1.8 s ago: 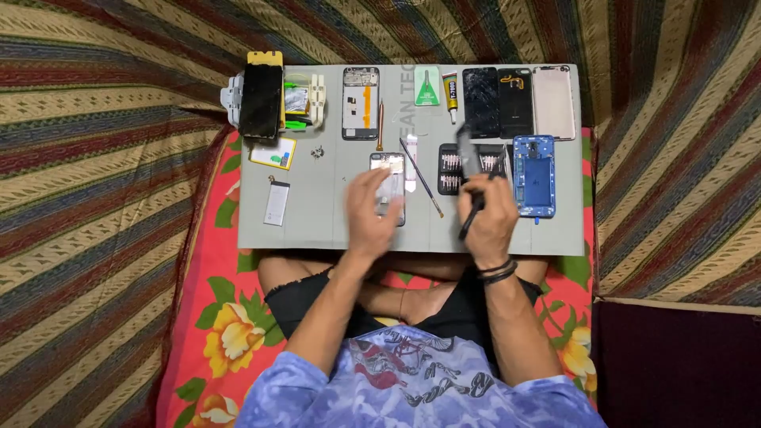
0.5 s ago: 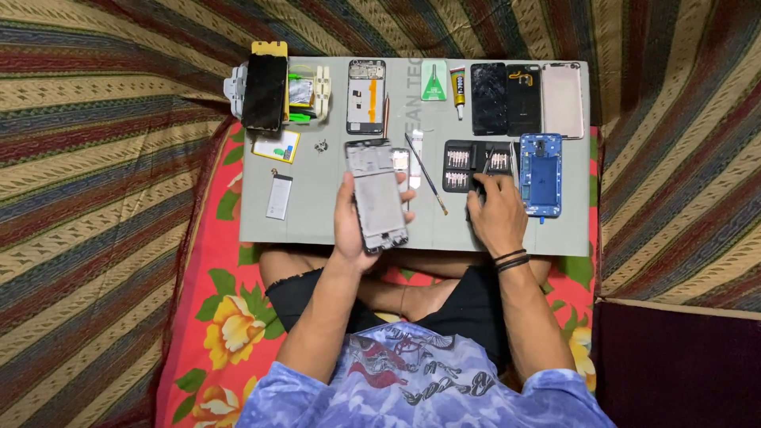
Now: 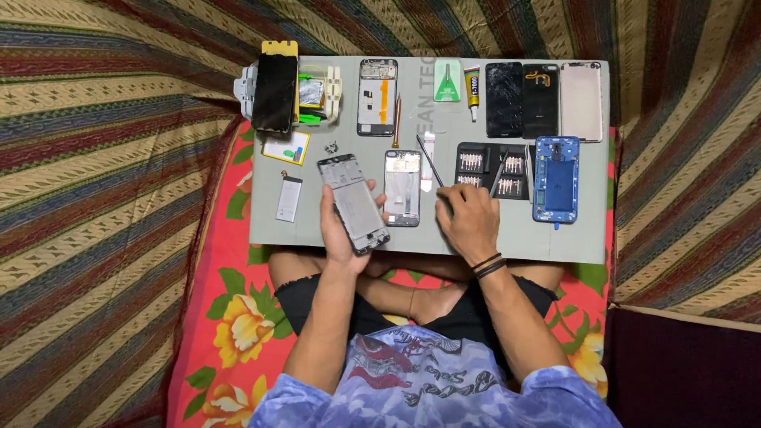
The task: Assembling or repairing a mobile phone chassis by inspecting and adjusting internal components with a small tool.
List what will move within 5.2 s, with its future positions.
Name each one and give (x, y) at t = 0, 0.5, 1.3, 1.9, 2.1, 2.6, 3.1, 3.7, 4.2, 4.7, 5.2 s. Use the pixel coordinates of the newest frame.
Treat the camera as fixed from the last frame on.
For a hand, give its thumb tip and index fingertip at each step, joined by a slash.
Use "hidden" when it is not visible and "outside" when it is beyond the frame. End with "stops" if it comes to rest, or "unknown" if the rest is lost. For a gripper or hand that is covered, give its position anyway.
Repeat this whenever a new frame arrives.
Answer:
black-edged silver phone chassis: (353, 203) (389, 193) (392, 202) (422, 193) (418, 183) (412, 180) (407, 178) (403, 178) (403, 178) (409, 177) (417, 180)
copper precision screwdriver: (397, 122) (397, 122) (396, 103) (523, 168) (559, 172) (523, 222) (523, 225) (511, 228) (507, 225) (511, 223) (512, 228)
left hand: (321, 185)/(358, 176) (347, 170)/(408, 164) (351, 179)/(416, 175) (376, 161)/(447, 159) (370, 153)/(438, 148) (364, 162)/(422, 133) (361, 160)/(416, 129) (356, 166)/(412, 132) (357, 166)/(413, 132) (362, 162)/(423, 131) (369, 162)/(435, 137)
right hand: (439, 201)/(440, 193) (391, 136)/(397, 129) (398, 120)/(399, 116) (548, 162)/(543, 152) (601, 169)/(586, 157) (532, 228)/(589, 189) (532, 229)/(586, 202) (508, 233)/(562, 212) (512, 227)/(561, 219) (497, 229)/(561, 214) (495, 232)/(564, 219)

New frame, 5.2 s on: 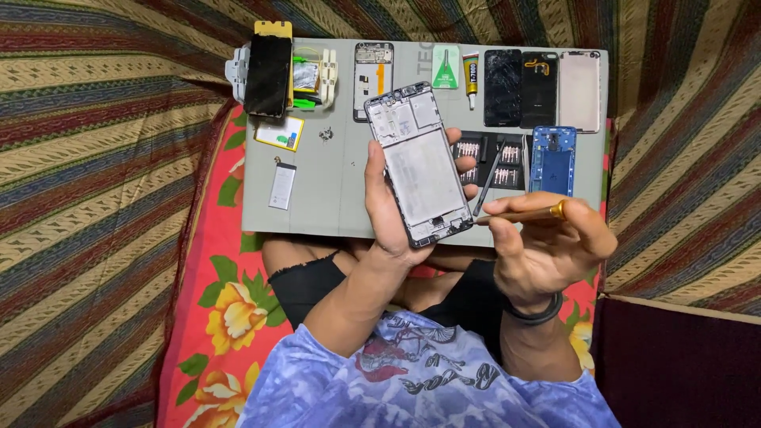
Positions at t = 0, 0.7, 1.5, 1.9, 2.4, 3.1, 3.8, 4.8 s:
black-edged silver phone chassis: (419, 165) (421, 168) (434, 173) (432, 174) (433, 176) (425, 174) (427, 177) (419, 173)
copper precision screwdriver: (518, 215) (510, 209) (517, 231) (515, 234) (515, 236) (506, 233) (495, 246) (502, 235)
left hand: (370, 146)/(438, 121) (374, 146)/(437, 133) (387, 144)/(456, 138) (387, 147)/(457, 140) (391, 149)/(456, 142) (385, 151)/(446, 142) (383, 156)/(450, 145) (379, 152)/(439, 141)
right hand: (498, 220)/(571, 207) (479, 210)/(551, 186) (511, 226)/(564, 217) (510, 224)/(564, 225) (517, 238)/(558, 236) (499, 233)/(550, 232) (500, 253)/(535, 259) (487, 236)/(544, 240)

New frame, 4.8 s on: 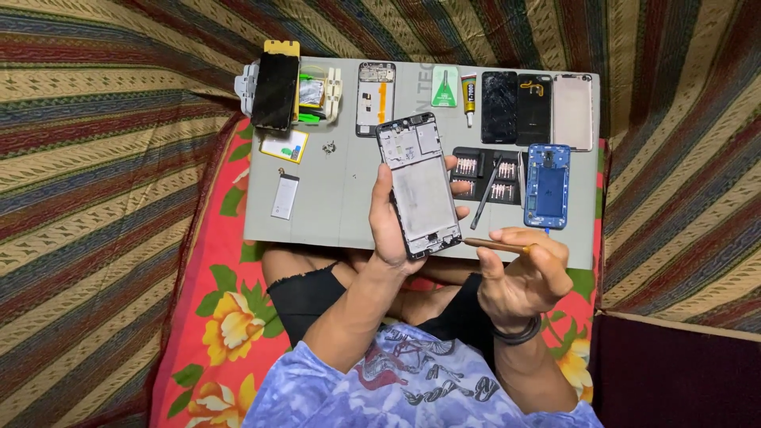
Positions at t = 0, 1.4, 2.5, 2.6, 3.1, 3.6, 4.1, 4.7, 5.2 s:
right hand: (483, 246)/(538, 252) (495, 251)/(541, 244) (476, 242)/(546, 237) (475, 241)/(546, 233) (473, 246)/(538, 236) (479, 247)/(536, 236) (483, 245)/(542, 234) (482, 242)/(525, 237) (478, 251)/(527, 246)

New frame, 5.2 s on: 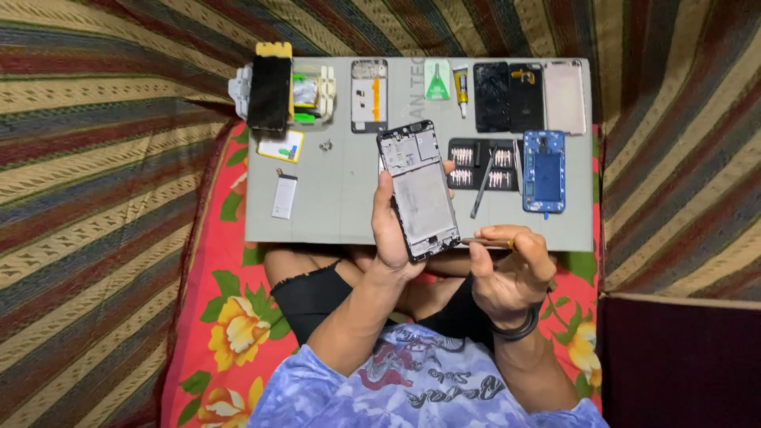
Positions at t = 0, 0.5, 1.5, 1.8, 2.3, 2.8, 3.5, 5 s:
black-edged silver phone chassis: (419, 191) (418, 190) (402, 176) (398, 175) (400, 175) (406, 176) (406, 175) (363, 195)
copper precision screwdriver: (489, 243) (492, 240) (478, 218) (469, 215) (470, 210) (476, 214) (482, 218) (451, 190)
left hand: (377, 174)/(420, 152) (374, 174)/(424, 154) (359, 154)/(407, 139) (354, 152)/(399, 137) (356, 153)/(401, 139) (362, 154)/(407, 140) (362, 154)/(406, 136) (322, 178)/(366, 166)
right hand: (474, 242)/(522, 235) (473, 241)/(520, 228) (458, 225)/(510, 194) (448, 221)/(499, 189) (450, 220)/(500, 182) (453, 222)/(506, 185) (461, 225)/(518, 196) (441, 201)/(468, 163)

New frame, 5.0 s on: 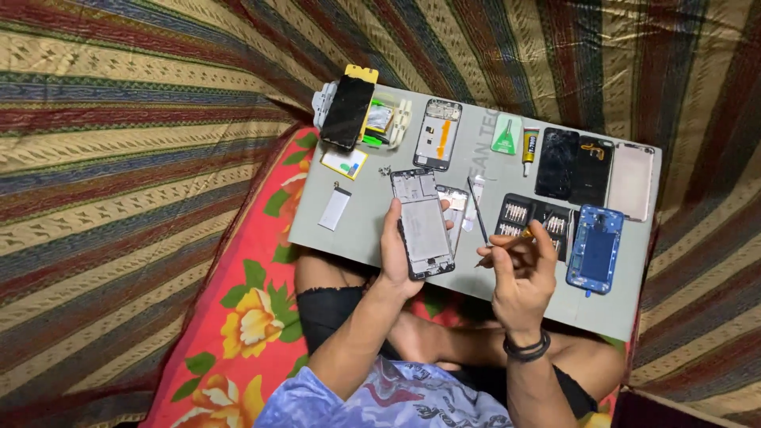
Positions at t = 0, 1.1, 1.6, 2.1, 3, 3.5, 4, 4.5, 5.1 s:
black-edged silver phone chassis: (422, 224) (478, 249) (484, 258) (487, 261) (487, 263) (488, 271) (454, 248) (467, 245) (466, 253)
copper precision screwdriver: (511, 240) (585, 270) (585, 232) (567, 233) (566, 234) (560, 235) (603, 260) (568, 261) (530, 277)
left hand: (390, 198)/(430, 197) (454, 214)/(504, 232) (463, 221)/(512, 238) (466, 221)/(514, 245) (470, 227)/(513, 246) (474, 237)/(513, 256) (435, 216)/(473, 226) (461, 227)/(485, 222) (459, 233)/(488, 235)
right hand: (499, 248)/(536, 219) (585, 280)/(572, 268) (588, 233)/(597, 225) (574, 233)/(578, 229) (573, 234)/(580, 228) (549, 234)/(599, 230) (598, 261)/(670, 257) (575, 264)/(584, 248) (536, 278)/(539, 263)

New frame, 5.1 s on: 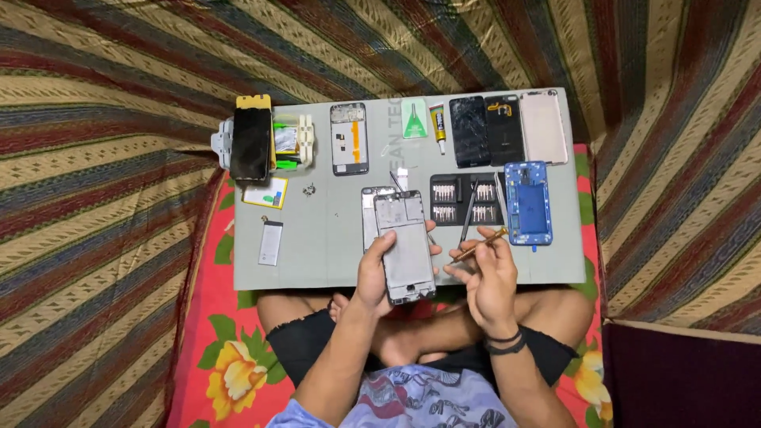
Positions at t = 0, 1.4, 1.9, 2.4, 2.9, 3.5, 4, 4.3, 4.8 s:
black-edged silver phone chassis: (404, 247) (430, 231) (416, 230) stops
copper precision screwdriver: (478, 246) (463, 251) (449, 249) stops
left hand: (390, 231)/(422, 222) (360, 244)/(364, 244) (376, 246)/(377, 245) (375, 245)/(376, 245) (373, 246)/(375, 247) (373, 246)/(375, 246) (374, 246)/(376, 246) (374, 247)/(375, 246) (379, 234)/(376, 228)
right hand: (483, 245)/(482, 230) (449, 256)/(448, 266) (436, 249)/(435, 265) (436, 249)/(433, 265) (434, 245)/(434, 262) (433, 246)/(431, 259) (433, 245)/(433, 260) stops

